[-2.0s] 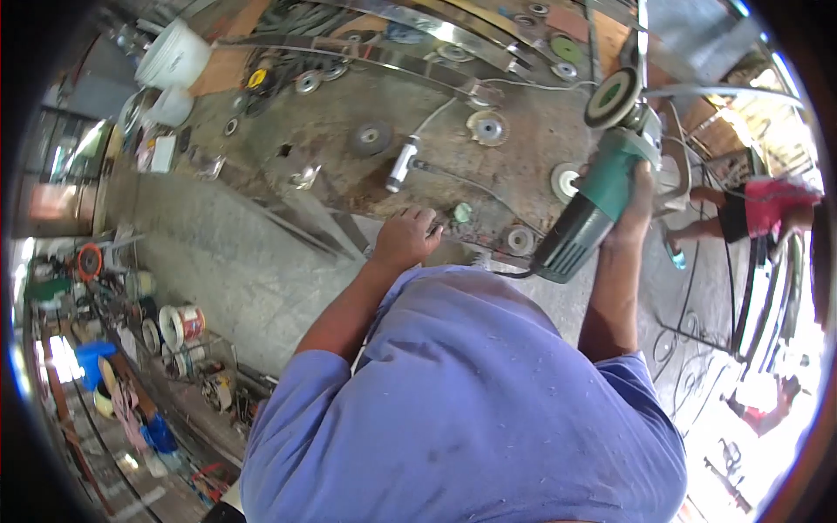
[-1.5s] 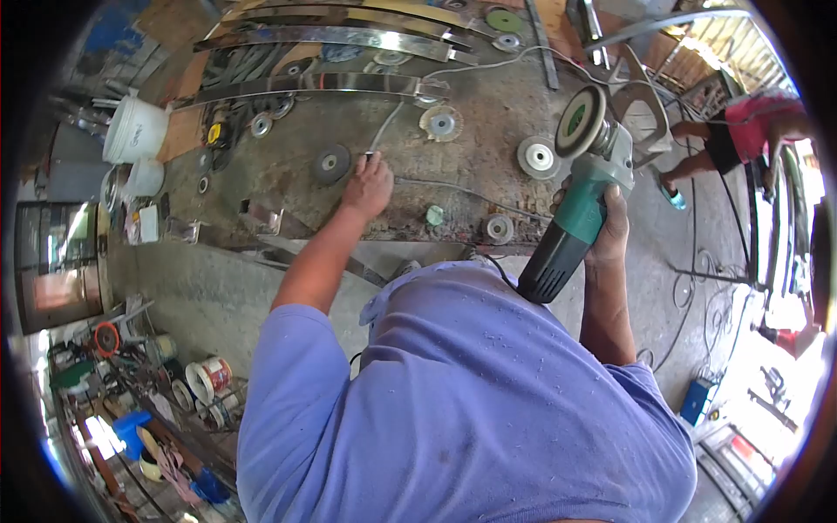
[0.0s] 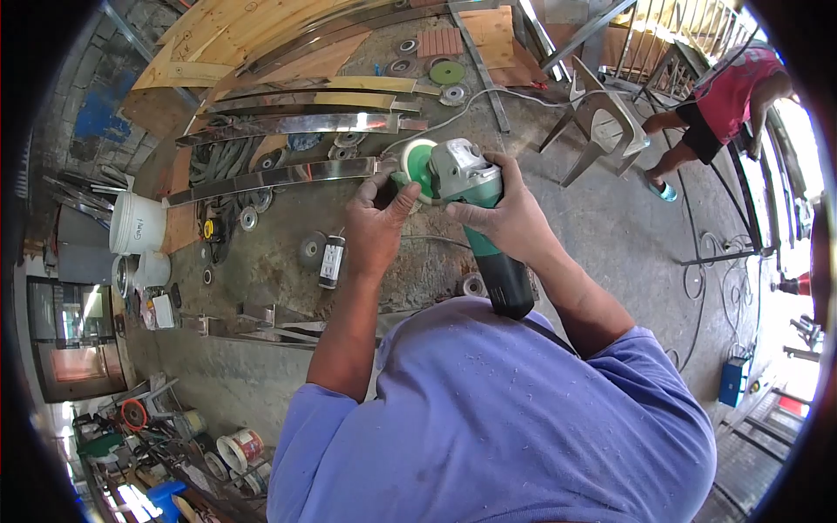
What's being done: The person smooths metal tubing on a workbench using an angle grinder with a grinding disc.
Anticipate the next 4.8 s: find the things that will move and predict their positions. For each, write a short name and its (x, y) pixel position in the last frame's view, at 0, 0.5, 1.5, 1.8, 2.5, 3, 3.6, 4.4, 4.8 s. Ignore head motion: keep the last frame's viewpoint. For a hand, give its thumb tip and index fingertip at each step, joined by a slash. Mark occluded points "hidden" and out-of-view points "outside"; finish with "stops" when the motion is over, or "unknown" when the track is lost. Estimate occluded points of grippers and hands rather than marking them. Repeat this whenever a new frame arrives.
green angle grinder: (481, 222) (482, 222) (560, 219) (555, 227) (510, 228) (334, 299) (262, 336) (250, 335) (253, 330)
green polishing compound block: (398, 182) (408, 187) (436, 264) (436, 264) (436, 264) hidden hidden hidden hidden
white power strip: (332, 261) (332, 261) (328, 257) (332, 258) (331, 248) (316, 280) stops
left hand: (418, 185)/(396, 174) (429, 194)/(415, 187) (316, 251)/(310, 245) (314, 256)/(311, 252) (333, 249)/(321, 246) (303, 318)/(276, 330) (310, 322)/(289, 324) stops
right hand: (449, 212)/(491, 161) (460, 202)/(493, 163) (585, 210)/(545, 195) (578, 219)/(546, 204) (494, 211)/(521, 172) (337, 324)/(312, 254) (275, 362)/(249, 308) (265, 361)/(239, 313) (268, 359)/(243, 309)

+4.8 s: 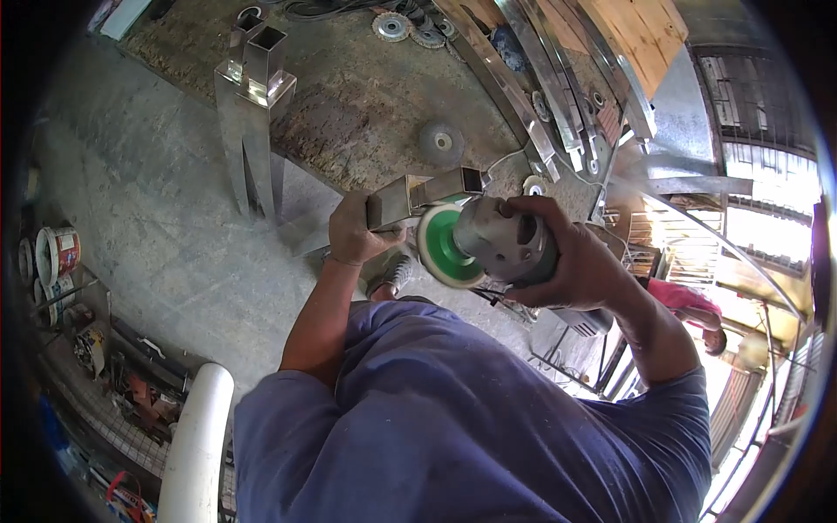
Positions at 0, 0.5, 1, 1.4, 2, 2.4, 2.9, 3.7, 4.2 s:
green angle grinder: (517, 251) (536, 242) (555, 283) (525, 252) (505, 243) (513, 244) (504, 245) (547, 332) (520, 398)
curved square steel tube: (382, 209) (384, 207) (377, 200) (381, 208) (378, 210) (381, 207) (379, 206) (398, 219) (395, 221)
left hand: (404, 224)/(375, 201) (397, 221)/(376, 196) (404, 227)/(382, 187) (405, 217)/(375, 193) (404, 223)/(371, 194) (404, 220)/(370, 191) (403, 218)/(368, 194) (405, 241)/(399, 211) (412, 236)/(398, 223)
right hand: (508, 302)/(506, 201) (524, 278)/(529, 196) (538, 319)/(553, 229) (518, 297)/(514, 198) (515, 295)/(501, 191) (516, 289)/(507, 194) (519, 290)/(499, 194) (535, 338)/(566, 301) (513, 404)/(542, 372)

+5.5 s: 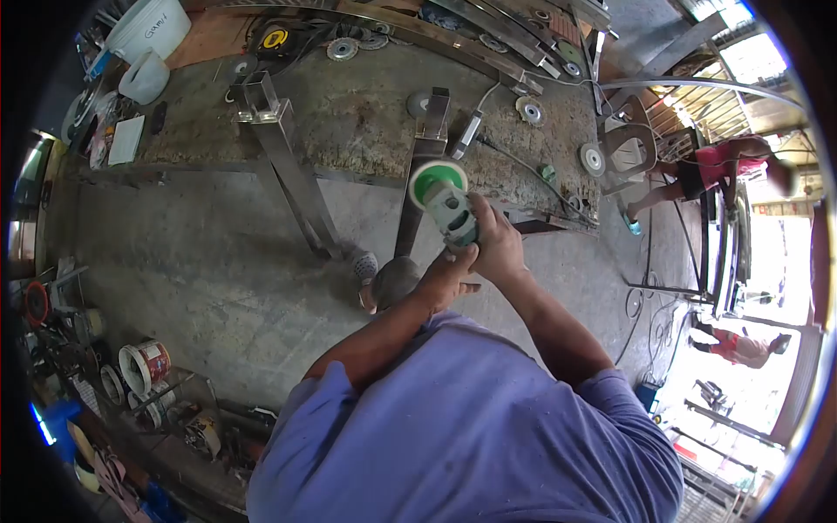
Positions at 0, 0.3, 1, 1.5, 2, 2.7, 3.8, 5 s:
green angle grinder: (451, 216) (446, 202) (470, 161) (459, 158) (484, 157) (481, 155) (499, 173) (625, 264)
left hand: (471, 247)/(474, 243) (468, 229)/(469, 208) (495, 176)/(517, 185) (490, 196)/(495, 170) (517, 187)/(520, 164) (515, 166)/(535, 190) (539, 199)/(555, 209) (466, 181)/(448, 165)
right hand: (459, 242)/(477, 194) (459, 226)/(462, 181) (477, 189)/(483, 129) (471, 184)/(477, 116) (493, 189)/(506, 123) (480, 185)/(490, 122) (490, 206)/(503, 130) (616, 270)/(634, 242)

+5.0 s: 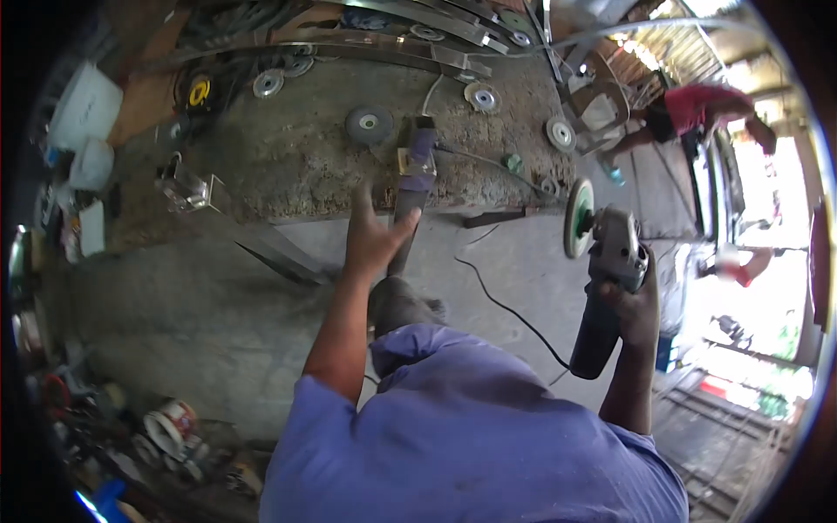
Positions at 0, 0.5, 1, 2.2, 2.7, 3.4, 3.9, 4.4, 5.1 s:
green angle grinder: (609, 275) (606, 342) (590, 300) (632, 391) (628, 403) (674, 255) (642, 191) (626, 170) (620, 159)
curved square steel tube: (412, 196) (427, 211) (414, 197) (750, 159) (554, 129) (514, 121) (510, 115) stops
left hand: (418, 209)/(397, 194) (451, 198)/(417, 187) (436, 182)/(400, 171) (762, 235)/(766, 193) (600, 181)/(608, 160) (556, 160)/(557, 140) stops
right hand: (598, 290)/(618, 242) (599, 352)/(614, 316) (575, 322)/(601, 275) (646, 384)/(648, 375) (640, 396)/(639, 396) (672, 243)/(686, 247) (637, 186)/(652, 182) (620, 171)/(636, 167) (613, 167)/(628, 157)

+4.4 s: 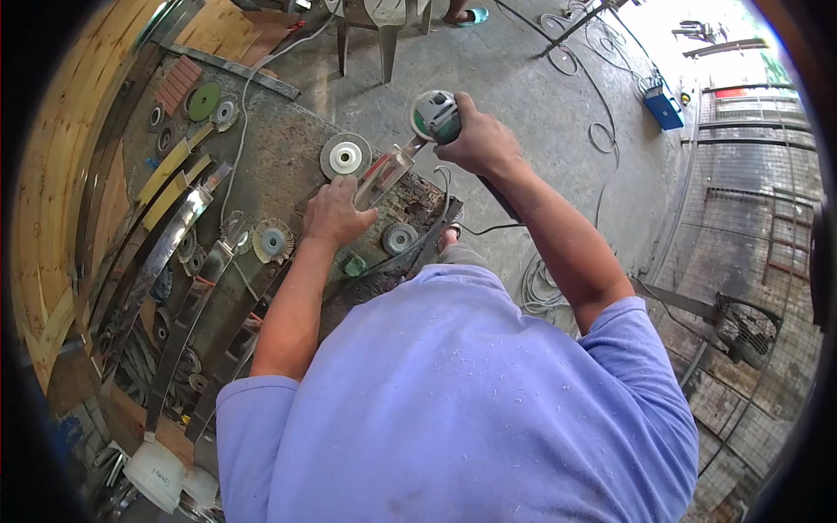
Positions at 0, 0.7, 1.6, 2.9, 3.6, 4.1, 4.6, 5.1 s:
green angle grinder: (451, 131) (432, 128) (444, 148) (460, 146) (459, 169) (424, 155) (466, 181) (458, 137)
right hand: (444, 153)/(462, 101) (431, 156)/(440, 105) (433, 169)/(458, 121) (458, 170)/(465, 118) (469, 190)/(456, 137) (441, 175)/(420, 128) (478, 203)/(467, 152) (467, 163)/(465, 112)

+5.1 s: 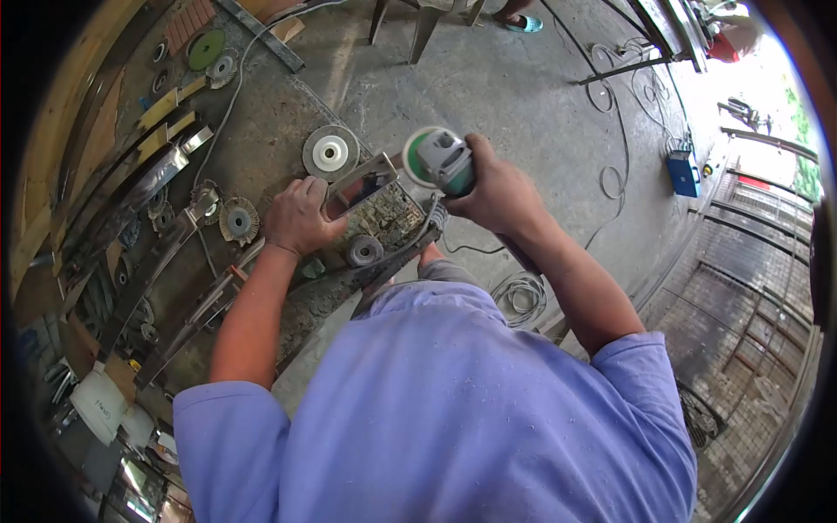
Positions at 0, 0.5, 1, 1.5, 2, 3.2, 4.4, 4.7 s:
green angle grinder: (455, 173) (533, 228) (541, 278) (556, 219) (478, 210) (500, 336) (425, 294) (435, 289)
curved square steel tube: (259, 255) (254, 255) (272, 230) (263, 247) (241, 292) stops
green polishing compound block: (313, 269) (313, 269) (313, 269) (313, 269) (313, 269) hidden (328, 276) (344, 270)
left hand: (342, 215)/(322, 193) (341, 216)/(324, 187) (330, 215)/(328, 155) (369, 224)/(354, 175) (461, 354)/(451, 302) (330, 265)/(307, 258) (317, 256)/(333, 248) (341, 256)/(351, 246)
right hand: (455, 205)/(472, 144) (512, 226)/(559, 189) (527, 281)/(559, 241) (569, 203)/(553, 179) (519, 181)/(459, 169) (523, 351)/(491, 293) (394, 321)/(450, 238) (401, 317)/(458, 235)

